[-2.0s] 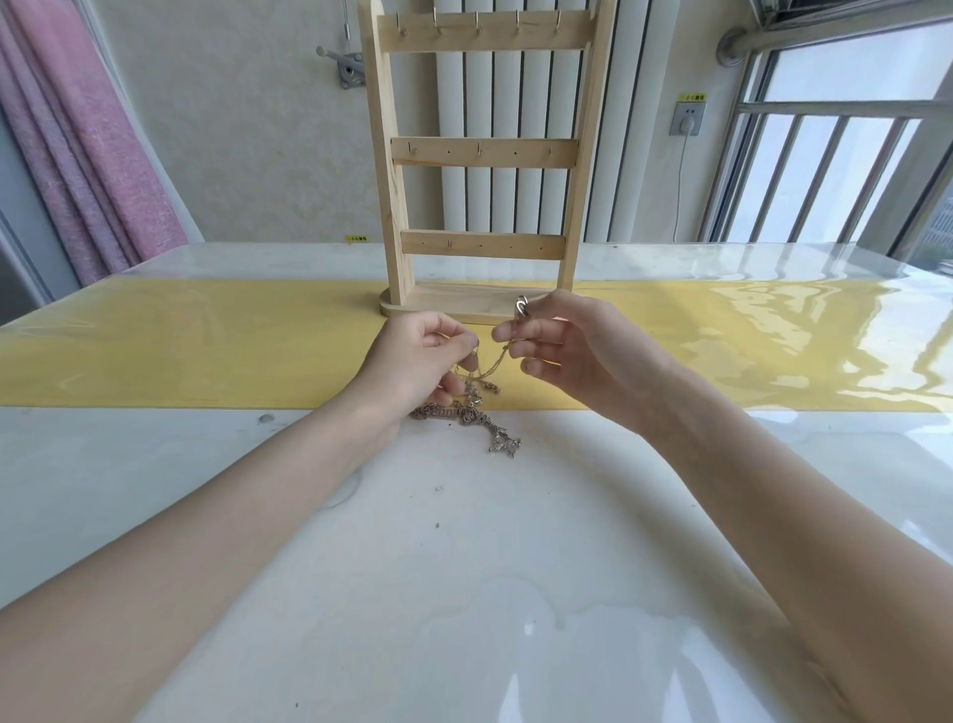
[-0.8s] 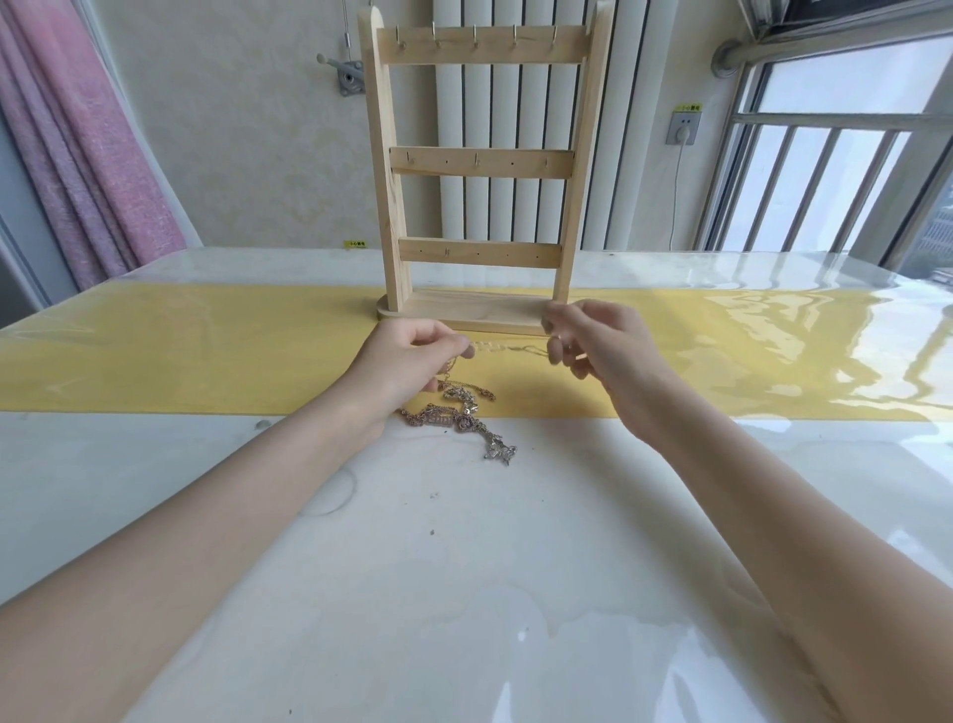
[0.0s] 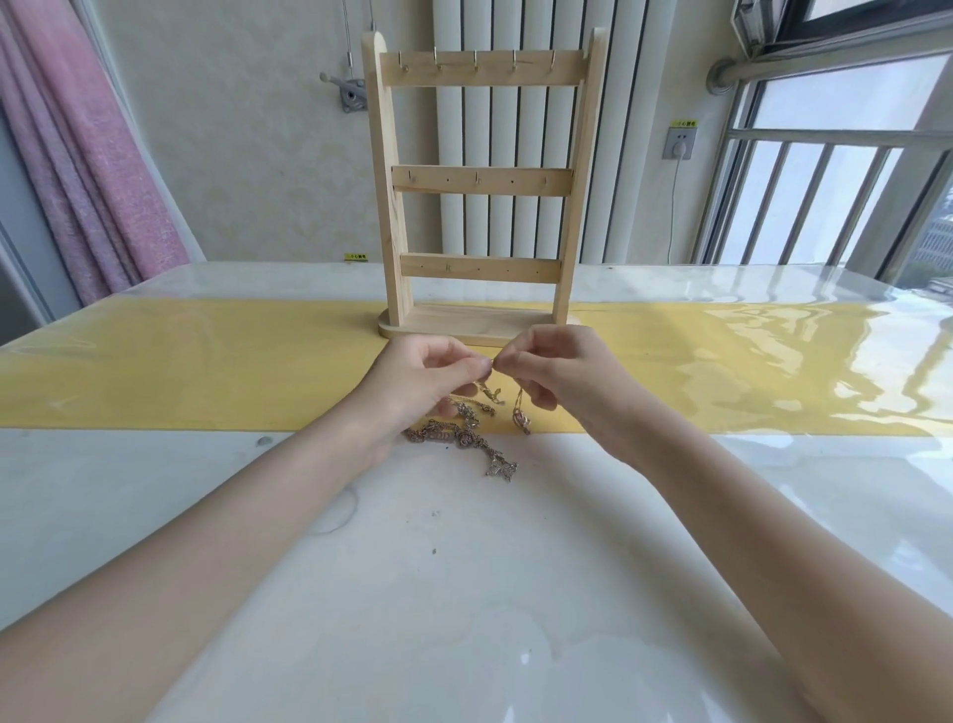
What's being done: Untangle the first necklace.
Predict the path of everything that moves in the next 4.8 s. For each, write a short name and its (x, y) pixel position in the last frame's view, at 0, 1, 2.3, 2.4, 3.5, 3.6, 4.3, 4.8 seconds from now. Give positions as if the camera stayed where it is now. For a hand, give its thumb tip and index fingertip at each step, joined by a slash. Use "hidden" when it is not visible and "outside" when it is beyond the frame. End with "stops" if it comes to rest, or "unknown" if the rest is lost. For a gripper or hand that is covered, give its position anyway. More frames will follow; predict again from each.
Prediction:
thin gold chain necklace: (499, 379) (507, 376) (490, 401) (491, 401) (505, 409) (503, 409) (495, 395) (485, 394)
left hand: (490, 362)/(486, 371) (477, 380)/(472, 365) (481, 377)/(462, 356) (482, 376)/(461, 357) (498, 399)/(516, 393) (495, 399)/(510, 398) (490, 347)/(487, 354) (494, 342)/(486, 347)
right hand: (498, 363)/(504, 376) (524, 335)/(532, 354) (481, 382)/(484, 381) (485, 382)/(488, 381) (500, 387)/(515, 408) (494, 390)/(513, 406) (497, 380)/(508, 397) (479, 380)/(488, 388)

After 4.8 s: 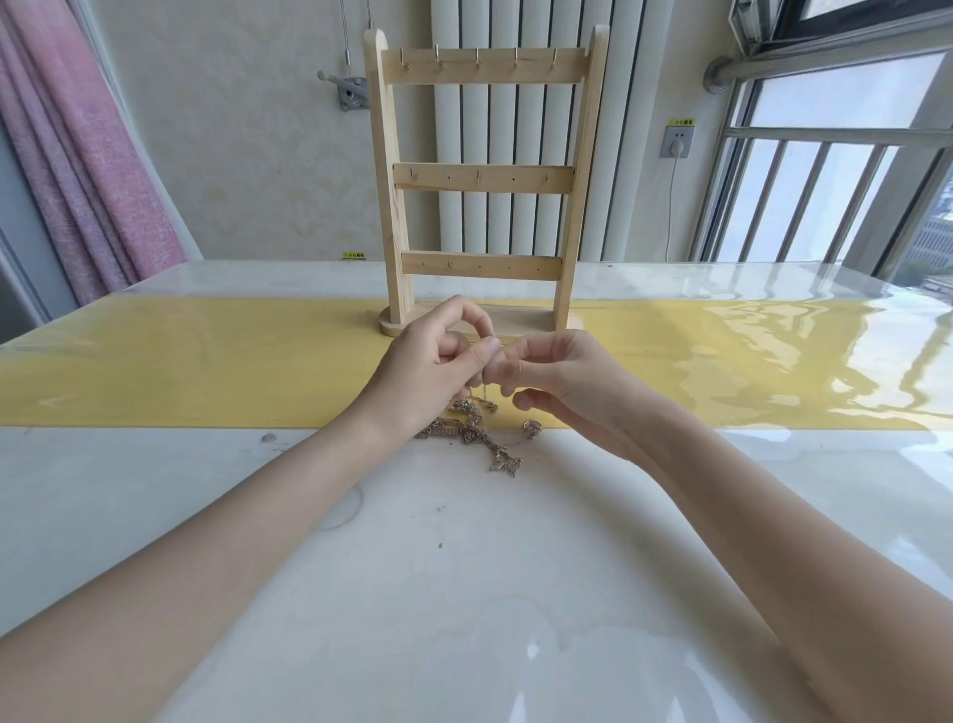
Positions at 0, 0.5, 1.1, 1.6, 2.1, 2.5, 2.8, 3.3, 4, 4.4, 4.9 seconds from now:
thin gold chain necklace: (488, 391) (489, 385) (502, 372) (507, 374) (489, 366) (489, 369) (485, 366) (480, 348) (496, 361) (495, 372) (500, 359)
left hand: (497, 339)/(490, 343) (495, 341)/(488, 348) (496, 337)/(495, 356) (506, 350)/(511, 375) (499, 345)/(501, 351) (479, 335)/(476, 339) (480, 325)/(477, 331) (472, 307)/(472, 312) (477, 314)/(473, 317) (495, 334)/(491, 335) (487, 342)/(498, 336)
right hand: (483, 376)/(492, 384) (481, 368)/(495, 381) (521, 345)/(547, 347) (528, 318)/(541, 324) (504, 335)/(514, 340) (506, 348)/(519, 355) (505, 346)/(515, 350) (509, 332)/(510, 347) (520, 320)/(522, 322) (489, 350)/(475, 353) (512, 334)/(525, 337)

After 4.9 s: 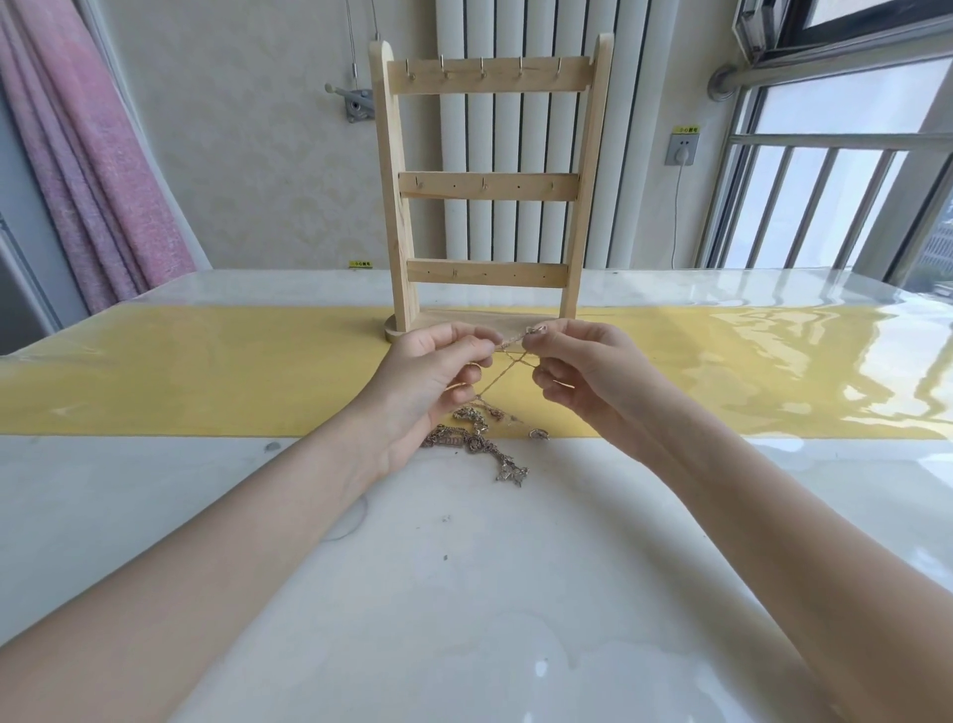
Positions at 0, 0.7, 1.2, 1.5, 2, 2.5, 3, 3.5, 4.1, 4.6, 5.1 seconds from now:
thin gold chain necklace: (506, 367) (510, 370) (510, 364) (505, 371) (524, 359) (505, 353) (488, 336) (488, 365) (504, 384) (507, 388) (504, 378)
left hand: (493, 349)/(504, 343) (510, 358)/(509, 369) (512, 358)/(507, 370) (505, 349)/(503, 361) (497, 366)/(485, 376) (469, 366)/(492, 334) (426, 348)/(451, 304) (445, 339)/(473, 317) (486, 350)/(491, 349) (517, 379)/(512, 381) (498, 352)/(486, 381)
right hand: (518, 341)/(531, 345) (539, 331)/(543, 343) (539, 331)/(553, 341) (531, 330)/(556, 340) (572, 335)/(584, 336) (579, 311)/(583, 312) (558, 327)/(567, 328) (532, 349)/(537, 349) (514, 340)/(518, 344) (513, 349)/(512, 355) (523, 352)/(520, 354)

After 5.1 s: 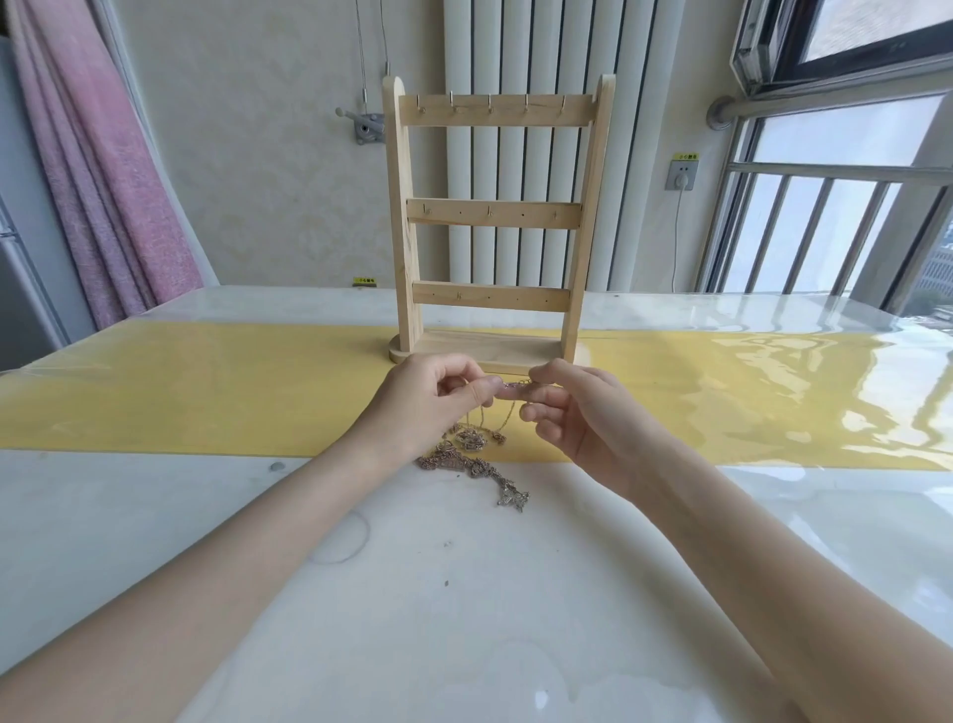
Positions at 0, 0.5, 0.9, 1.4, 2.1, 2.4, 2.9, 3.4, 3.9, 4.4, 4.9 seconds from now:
thin gold chain necklace: (506, 402) (520, 384) (535, 423) (521, 426) (518, 399) (492, 398) (496, 402) (493, 403) (502, 408) stops
left hand: (501, 377)/(488, 406) (480, 382)/(495, 372) (469, 413)/(480, 410) (469, 429)/(477, 424) (494, 387)/(514, 396) (491, 358)/(515, 372) (481, 325)/(494, 328) (490, 336)/(499, 334) (507, 374)/(508, 374) (503, 397)/(496, 394) (510, 392)/(491, 367)
right hand: (525, 377)/(522, 380) (605, 363)/(611, 362) (592, 375)/(595, 381) (580, 377)/(579, 376) (596, 349)/(598, 352) (540, 373)/(551, 388) (504, 392)/(502, 396) (496, 400)/(500, 402) (508, 387)/(512, 391) (500, 397)/(504, 399) (498, 390)/(506, 399)

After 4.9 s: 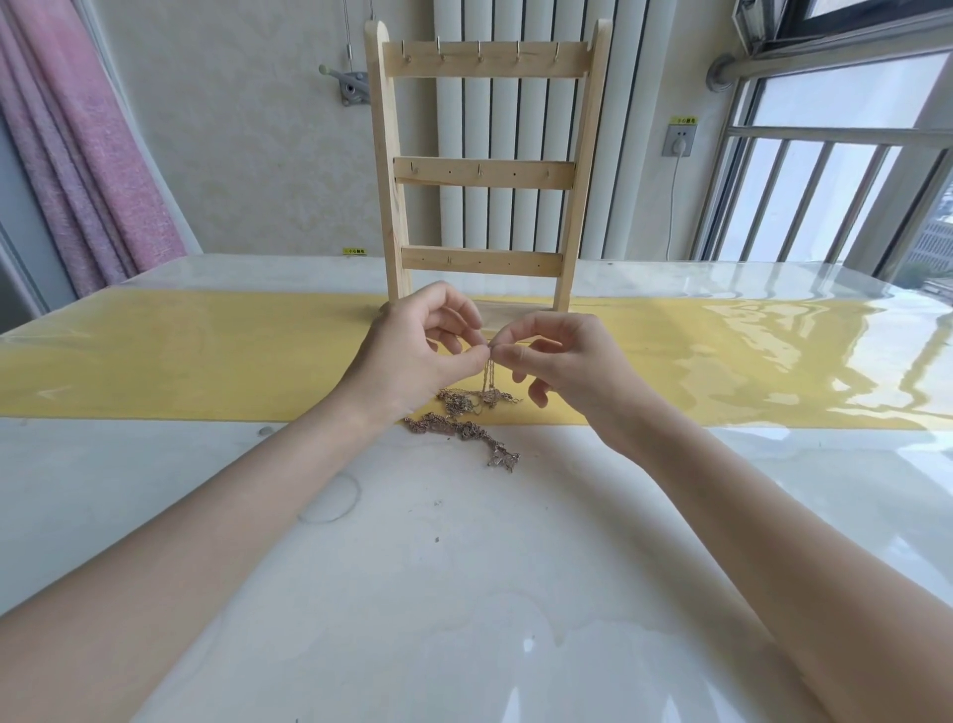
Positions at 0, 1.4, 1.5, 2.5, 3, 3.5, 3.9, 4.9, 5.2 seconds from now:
thin gold chain necklace: (490, 376) (496, 382) (497, 382) (487, 377) (496, 375) (475, 380) (484, 385) (479, 395) (476, 398)
left hand: (500, 352)/(481, 328) (495, 360)/(482, 344) (498, 358)/(480, 342) (494, 344)/(489, 339) (500, 344)/(469, 330) (478, 350)/(470, 345) (492, 357)/(467, 340) (499, 362)/(466, 337) (497, 364)/(465, 336)
right hand: (488, 352)/(497, 361) (497, 372)/(507, 347) (498, 368)/(504, 348) (491, 353)/(512, 324) (497, 349)/(525, 332) (473, 360)/(478, 322) (494, 366)/(491, 327) (493, 373)/(485, 330) (493, 380)/(486, 333)

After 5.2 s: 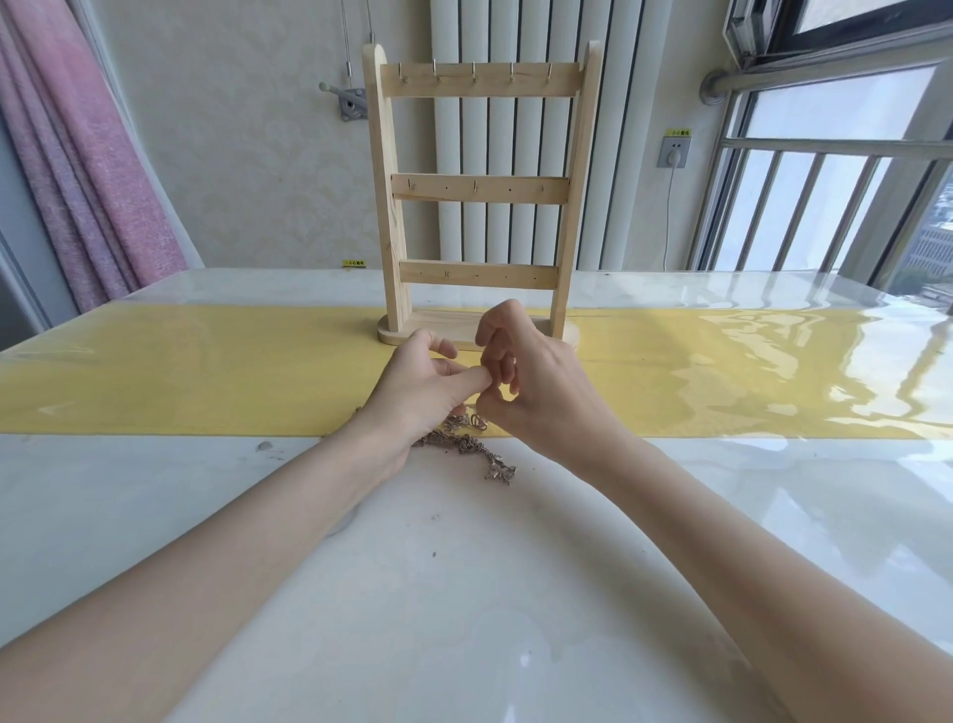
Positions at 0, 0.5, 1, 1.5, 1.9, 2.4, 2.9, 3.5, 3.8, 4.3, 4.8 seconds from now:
thin gold chain necklace: (474, 411) (480, 401) (477, 396) (486, 394) (482, 386) (480, 396) (482, 404) (488, 406) stops
left hand: (493, 378)/(462, 350) (473, 369)/(454, 355) (492, 371)/(459, 341) (490, 368)/(456, 350) (479, 357)/(452, 337) (479, 365)/(453, 341) (480, 373)/(462, 350) (494, 372)/(474, 356) (492, 382)/(488, 366) (498, 383)/(495, 385) (491, 388)/(487, 386)
right hand: (490, 394)/(482, 347) (485, 372)/(478, 329) (487, 377)/(475, 329) (481, 379)/(490, 327) (487, 353)/(504, 311) (478, 371)/(485, 319) (484, 385)/(482, 335) (497, 397)/(488, 355) (499, 396)/(493, 352) (499, 393)/(517, 364) (490, 393)/(487, 352)

